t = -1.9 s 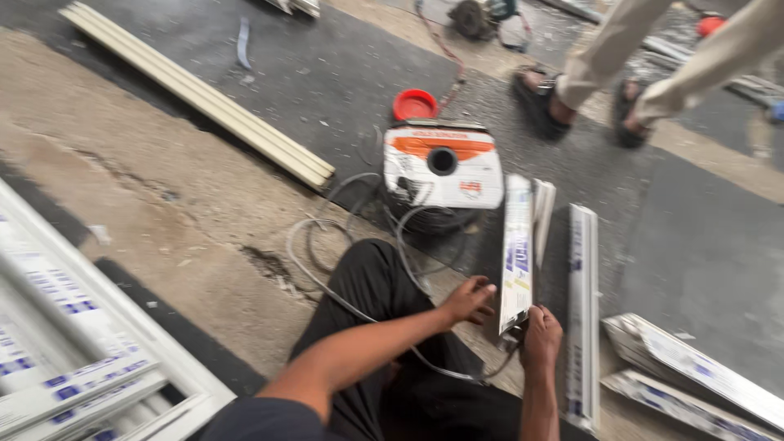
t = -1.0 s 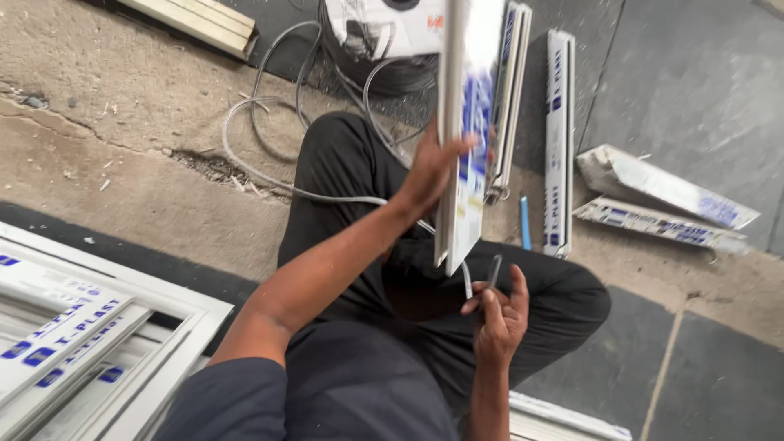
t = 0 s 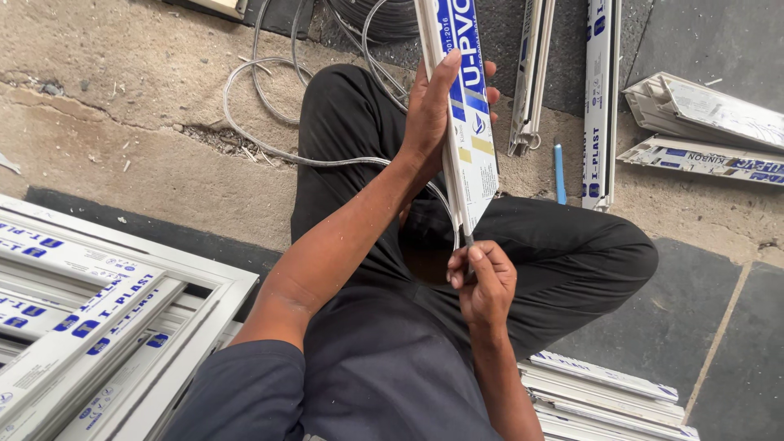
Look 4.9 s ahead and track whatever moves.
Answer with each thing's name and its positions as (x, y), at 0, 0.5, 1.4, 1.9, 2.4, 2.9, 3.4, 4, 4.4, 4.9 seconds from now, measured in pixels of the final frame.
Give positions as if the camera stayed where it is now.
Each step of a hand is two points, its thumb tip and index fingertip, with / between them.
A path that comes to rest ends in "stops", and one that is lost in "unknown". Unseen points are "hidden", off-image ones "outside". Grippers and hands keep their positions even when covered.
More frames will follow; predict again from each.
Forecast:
white mitred U-PVC profile: (457, 76) (467, 78) (506, 94) (530, 99) (501, 91) (510, 88) (511, 90) (504, 89) (507, 87) (531, 79)
grey sealing strip: (300, 160) (304, 161) (311, 161) (310, 162) (306, 164) (306, 162) (299, 148) (307, 154) (325, 153) (297, 171)
left hand: (453, 60)/(469, 54) (468, 70)/(481, 57) (506, 93)/(520, 71) (509, 115)/(524, 104) (474, 200)/(468, 177) (487, 114)/(476, 123) (698, 346)/(704, 325) (624, 338)/(642, 318) (610, 241)/(620, 204) (485, 143)/(472, 139)
right hand: (476, 248)/(466, 254) (477, 248)/(466, 255) (475, 257)/(481, 250) (500, 193)/(537, 150) (485, 162)/(498, 136) (478, 166)/(505, 128) (495, 163)/(505, 134) (490, 168)/(501, 134) (485, 168)/(503, 133) (482, 165)/(520, 128)

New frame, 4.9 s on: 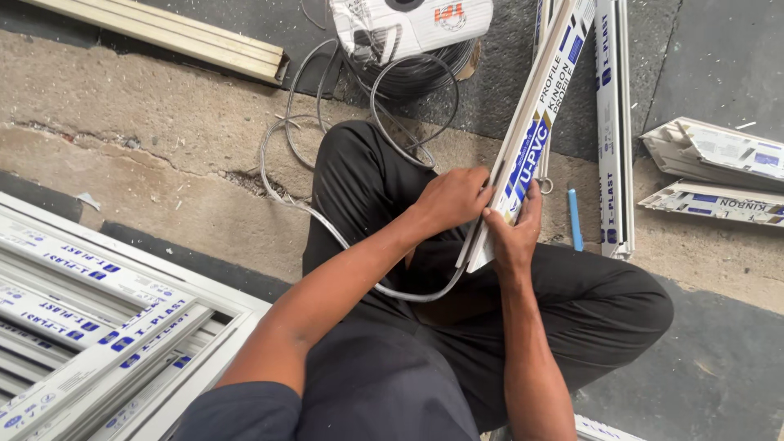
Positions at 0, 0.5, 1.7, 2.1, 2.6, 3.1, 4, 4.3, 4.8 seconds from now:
white mitred U-PVC profile: (534, 129) (501, 136) (521, 137) (490, 172) (452, 172) (439, 177) (416, 189) (437, 191) (434, 189)
grey sealing strip: (312, 213) (317, 221) (319, 228) (322, 231) (288, 220) (282, 222) (250, 198) (258, 189) (241, 201)
blue utility knife: (575, 219) (575, 219) (575, 219) (575, 219) (575, 219) (570, 209) (561, 192) (480, 201) (356, 237)
left hand: (491, 188)/(479, 184) (494, 85)/(485, 107) (512, 79)/(514, 106) (489, 113)/(481, 130) (411, 211)/(412, 198) (363, 262)/(375, 226) (325, 235)/(334, 235) (333, 223)/(343, 219) (327, 223)/(323, 225)
right hand: (488, 210)/(527, 174) (469, 221)/(504, 180) (478, 222)/(515, 185) (467, 231)/(492, 201) (417, 212)/(444, 192) (540, 213)/(544, 207) (562, 181)/(554, 175) (479, 218)/(476, 202) (364, 258)/(358, 229)

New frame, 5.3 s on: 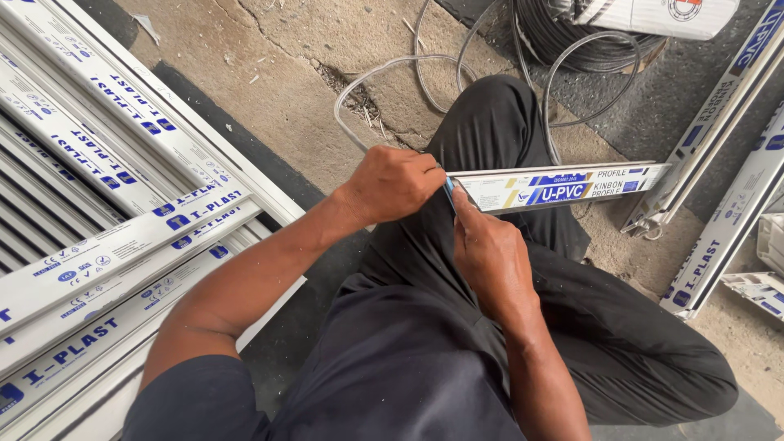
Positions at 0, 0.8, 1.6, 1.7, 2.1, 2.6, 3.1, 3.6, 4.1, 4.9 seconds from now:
white mitred U-PVC profile: (557, 189) (559, 194) (545, 204) (549, 212) (555, 207) (561, 206) (566, 199) (573, 200) (578, 215) (586, 211)
grey sealing strip: (343, 98) (358, 102) (391, 102) (382, 111) (375, 132) (376, 145) (385, 160) (391, 169) (402, 172) (427, 192)
blue utility knife: (454, 196) (432, 218) (548, 236) (545, 239) (548, 236) (552, 234) (568, 231) (572, 233) (582, 267) (609, 236)
left hand: (434, 177)/(424, 183) (429, 166)/(415, 175) (474, 212)/(474, 204) (477, 223)/(472, 215) (495, 227)/(478, 226) (501, 226)/(484, 224) (519, 241)/(497, 247) (543, 265)/(527, 251) (553, 286)/(531, 269) (596, 335)/(618, 333)
right hand: (459, 222)/(457, 189) (451, 250)/(441, 221) (546, 219)/(549, 217) (538, 222)/(547, 219) (530, 227)/(538, 223) (531, 224)/(543, 221) (542, 235)/(546, 226) (558, 246)/(550, 236) (576, 266)/(571, 275) (617, 315)/(623, 292)

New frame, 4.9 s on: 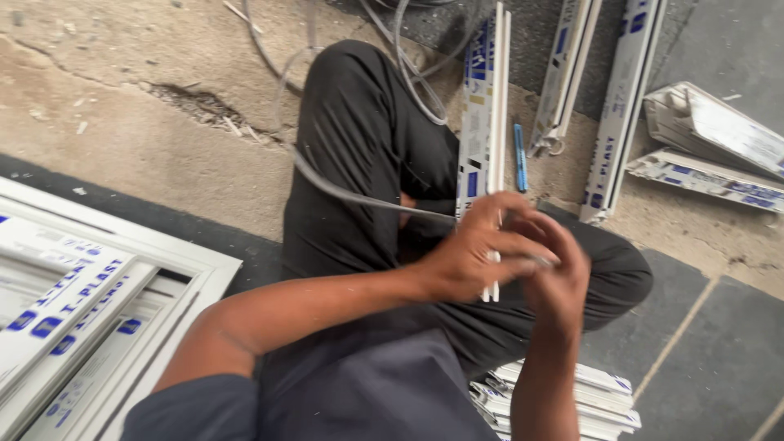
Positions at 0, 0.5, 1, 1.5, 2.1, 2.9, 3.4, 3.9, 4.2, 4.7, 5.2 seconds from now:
white mitred U-PVC profile: (483, 149) (483, 154) (475, 172) (478, 175) (478, 176) (479, 174) (478, 172) (480, 159) (481, 151) (480, 147) (477, 140)
grey sealing strip: (321, 184) (314, 217) (302, 216) (303, 220) (305, 221) (309, 228) (313, 237) (310, 218) (310, 216) (310, 219) (287, 197)
left hand: (522, 269)/(539, 261) (494, 248)/(515, 229) (490, 259)/(488, 255) (494, 259)/(490, 256) (495, 259)/(492, 255) (494, 249)/(514, 234) (485, 216)/(457, 173) (490, 187)/(469, 179) (485, 175)/(464, 172) (483, 170)/(463, 170) (478, 164)/(460, 165)
right hand: (537, 242)/(538, 217) (517, 347)/(517, 338) (474, 322)/(476, 327) (479, 323)/(479, 329) (482, 323)/(482, 329) (489, 301)/(506, 289) (490, 268)/(493, 278) (474, 269)/(486, 270) (490, 201)/(497, 214) (483, 232)/(489, 242) (478, 209)/(483, 218)

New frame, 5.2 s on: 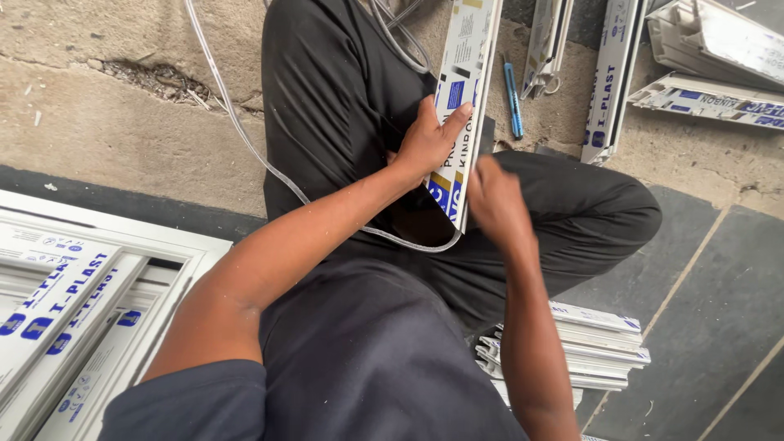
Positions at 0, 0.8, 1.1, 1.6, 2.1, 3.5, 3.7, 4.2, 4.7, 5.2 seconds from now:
white mitred U-PVC profile: (466, 83) (467, 65) (460, 49) (468, 49) (466, 65) (416, 53) (402, 26) outside outside outside
grey sealing strip: (270, 168) (267, 165) (286, 183) (284, 190) (278, 191) (252, 217) (246, 215) (256, 232) (198, 88) (192, 87)
blue utility knife: (513, 99) (513, 99) (513, 99) (513, 99) (513, 99) (513, 99) (509, 81) (516, 89) (310, 115) (296, 110)
left hand: (469, 110)/(451, 115) (462, 131)/(438, 108) (452, 299)/(449, 289) (431, 111)/(436, 118) (448, 101)/(445, 113) (354, 138)/(334, 75) (329, 92)/(315, 33) (313, 107)/(299, 86) (291, 106)/(288, 104) (289, 99)/(285, 97)
right hand: (473, 159)/(480, 169) (476, 130)/(471, 141) (467, 107)/(467, 118) (474, 119)/(469, 124) (478, 99)/(479, 118) (448, 59)/(429, 71) (500, 97)/(505, 94) (513, 88)/(524, 84) (358, 146)/(347, 117) (350, 140)/(335, 115)

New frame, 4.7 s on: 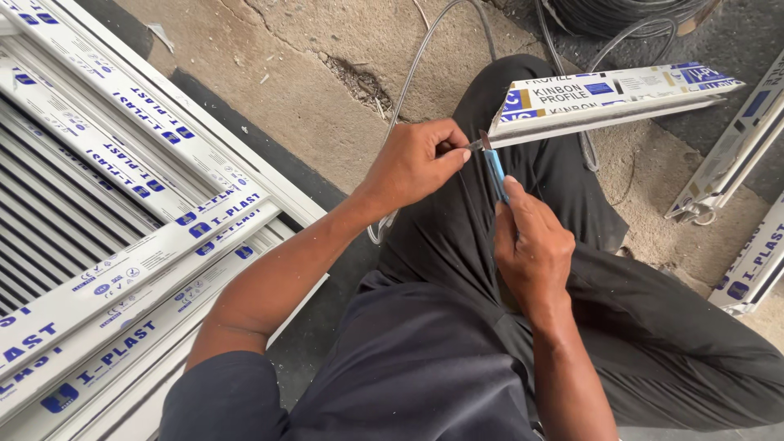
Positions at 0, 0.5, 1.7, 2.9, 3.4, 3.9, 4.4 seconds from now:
white mitred U-PVC profile: (606, 100) (606, 100) (608, 106) (599, 107) (597, 110) (601, 130) (600, 137)
grey sealing strip: (398, 110) (397, 108) (393, 114) (412, 92) stops
blue utility knife: (496, 172) (492, 164) (484, 172) (675, 212) (655, 217) stops
left hand: (467, 152)/(463, 149) (470, 146)/(468, 144) (470, 153)/(459, 162) (515, 98)/(500, 72) (501, 159)/(488, 110) (514, 199)/(494, 150) (517, 217)/(494, 172)
right hand: (506, 206)/(511, 180) (505, 199)/(504, 174) (498, 209)/(494, 185) (661, 229)/(677, 217) (594, 133)/(589, 128) (601, 144)/(585, 142) (611, 146)/(587, 155)

